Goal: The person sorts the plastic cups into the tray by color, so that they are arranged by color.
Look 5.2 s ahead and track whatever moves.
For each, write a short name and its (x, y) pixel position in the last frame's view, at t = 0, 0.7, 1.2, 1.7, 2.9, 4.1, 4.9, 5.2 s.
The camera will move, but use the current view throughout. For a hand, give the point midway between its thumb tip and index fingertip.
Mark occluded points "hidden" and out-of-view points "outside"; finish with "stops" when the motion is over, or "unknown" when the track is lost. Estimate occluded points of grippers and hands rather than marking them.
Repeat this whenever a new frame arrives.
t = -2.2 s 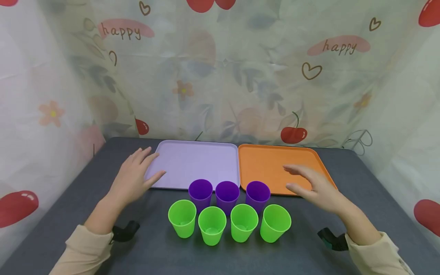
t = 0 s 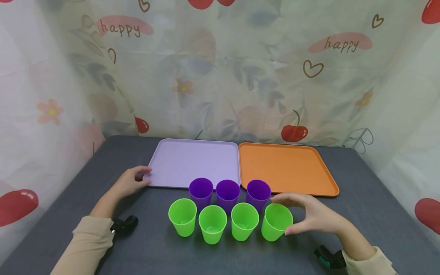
green plastic cup: (276, 222) (283, 214) (288, 198) (288, 178) (241, 149) (199, 149) (181, 156) (175, 160)
right hand: (277, 211) (284, 205) (290, 190) (290, 171) (240, 141) (199, 142) (180, 148) (176, 151)

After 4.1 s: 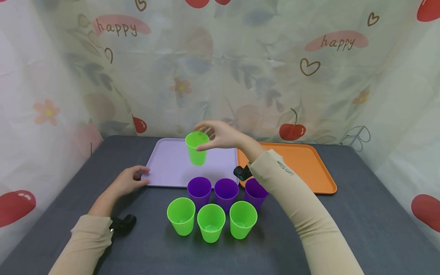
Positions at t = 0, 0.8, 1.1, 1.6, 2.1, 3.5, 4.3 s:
green plastic cup: (197, 147) (179, 155) (174, 159) (168, 161) (165, 164) (167, 168) (167, 168)
right hand: (197, 140) (178, 147) (174, 150) (168, 153) (165, 155) (168, 153) (192, 147)

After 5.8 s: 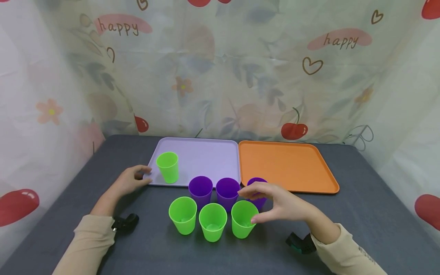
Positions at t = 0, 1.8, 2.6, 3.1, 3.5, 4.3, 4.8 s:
green plastic cup: (244, 218) (244, 218) (247, 196) (245, 179) (237, 167) (221, 155) (212, 155)
right hand: (245, 204) (243, 206) (247, 186) (246, 169) (238, 157) (220, 146) (211, 146)

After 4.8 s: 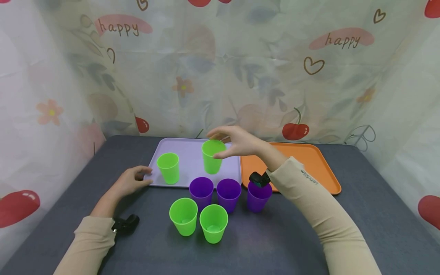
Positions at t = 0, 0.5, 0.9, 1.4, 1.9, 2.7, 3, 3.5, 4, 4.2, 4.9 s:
green plastic cup: (213, 156) (205, 158) (200, 158) (194, 162) (193, 165) stops
right hand: (211, 147) (202, 149) (197, 149) (191, 154) (189, 156) (187, 157) (186, 158) (188, 148) (199, 153) (203, 164) (214, 206)

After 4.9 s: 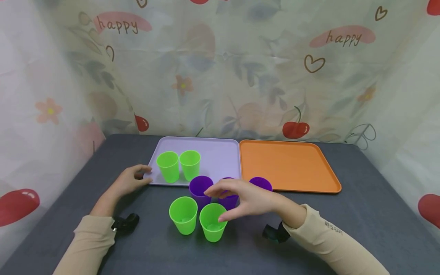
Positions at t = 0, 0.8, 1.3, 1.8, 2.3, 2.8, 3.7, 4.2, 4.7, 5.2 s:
green plastic cup: (213, 222) (213, 222) (213, 221) (216, 212) (220, 201) (222, 191) (224, 155) (222, 151) (219, 152) (215, 160)
right hand: (213, 205) (211, 215) (210, 213) (214, 205) (220, 191) (223, 179) (221, 145) (218, 140) (215, 142) (210, 150)

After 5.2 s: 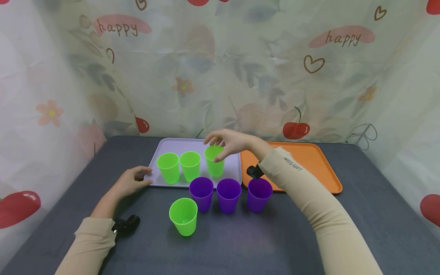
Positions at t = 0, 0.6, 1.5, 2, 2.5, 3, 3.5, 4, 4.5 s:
right hand: (210, 152) (208, 157) (206, 156) (206, 146) (208, 153) (208, 171) (207, 187) (194, 203) (186, 209)

